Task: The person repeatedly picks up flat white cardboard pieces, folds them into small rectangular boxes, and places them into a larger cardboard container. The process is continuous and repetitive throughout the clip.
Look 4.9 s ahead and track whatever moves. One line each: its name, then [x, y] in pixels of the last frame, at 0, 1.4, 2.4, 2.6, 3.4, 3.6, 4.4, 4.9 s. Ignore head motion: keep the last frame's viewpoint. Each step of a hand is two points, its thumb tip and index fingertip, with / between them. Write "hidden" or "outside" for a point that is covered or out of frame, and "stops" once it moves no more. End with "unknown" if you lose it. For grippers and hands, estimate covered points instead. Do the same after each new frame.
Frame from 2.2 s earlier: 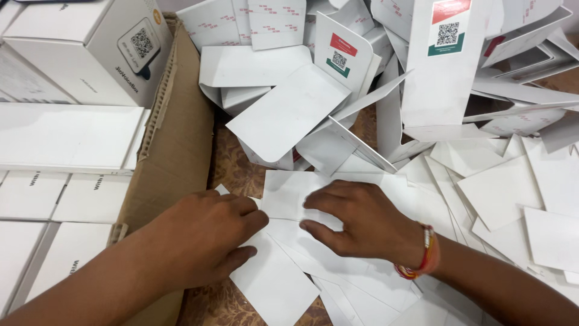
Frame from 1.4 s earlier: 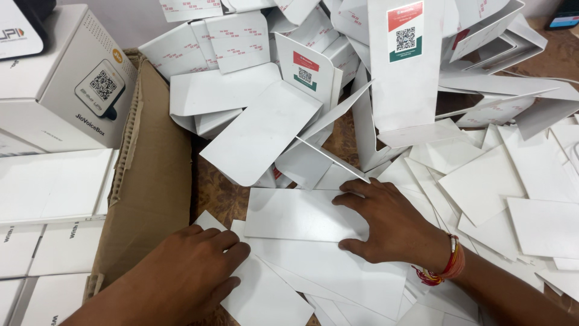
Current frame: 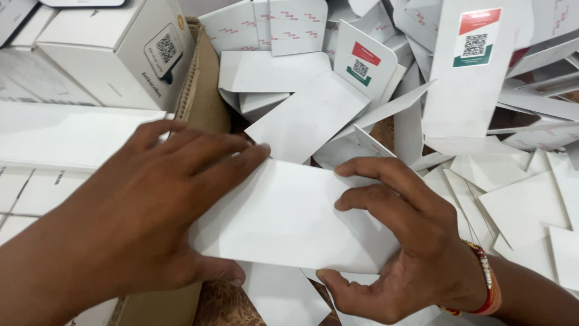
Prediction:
flat white cardboard piece: [294, 217] [56, 124] [111, 136] stops
flat white cardboard piece: hidden hidden [363, 214] [363, 214] [358, 214] [361, 213] [347, 230] [305, 233]
left hand: [229, 276]/[258, 147] [39, 164]/outside [215, 179]/[145, 57] [286, 244]/[281, 152] [285, 261]/[295, 190] [282, 261]/[295, 190] [283, 268]/[296, 181] [226, 273]/[258, 170]
right hand: [331, 271]/[347, 205] [75, 164]/[120, 138] [233, 249]/[216, 191] [290, 250]/[281, 202] [382, 251]/[369, 200] [383, 252]/[369, 199] [384, 257]/[381, 214] [365, 267]/[351, 215]

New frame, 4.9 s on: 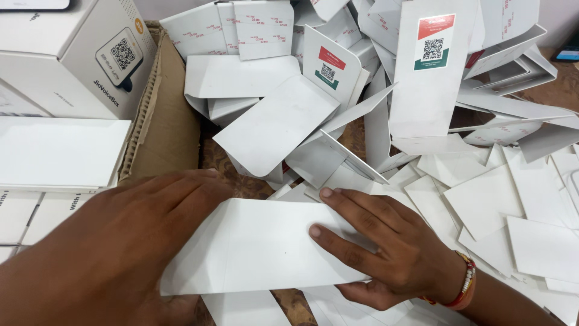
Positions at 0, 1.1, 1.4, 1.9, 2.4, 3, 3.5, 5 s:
flat white cardboard piece: [271, 246] [28, 187] outside outside [4, 162] [32, 150] stops
flat white cardboard piece: [310, 254] [310, 254] [310, 254] [310, 254] [310, 254] [310, 254] [311, 242] [132, 239]
left hand: [189, 298]/[218, 185] [16, 239]/outside outside outside outside/[13, 124] [216, 234]/[232, 198] [212, 258]/[230, 221] [54, 313]/[106, 171]
right hand: [332, 276]/[313, 226] [71, 242]/[30, 192] [21, 203]/outside [31, 202]/[23, 155] [17, 195]/[22, 152] [279, 257]/[275, 230] [328, 299]/[323, 238] [208, 303]/[168, 223]

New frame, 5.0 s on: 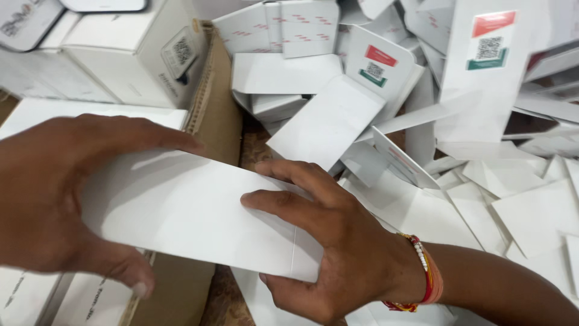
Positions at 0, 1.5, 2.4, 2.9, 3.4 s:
flat white cardboard piece: [204, 213] [112, 131] [132, 129] stops
flat white cardboard piece: hidden [305, 249] [335, 241] [345, 242] [351, 242]
left hand: [142, 268]/[185, 150] [139, 124]/[125, 100] [244, 245]/[259, 202] [259, 243]/[275, 196] [265, 263]/[283, 192]
right hand: [275, 278]/[248, 200] [164, 165]/[162, 123] [344, 280]/[330, 225] [353, 280]/[335, 219] [364, 286]/[345, 221]

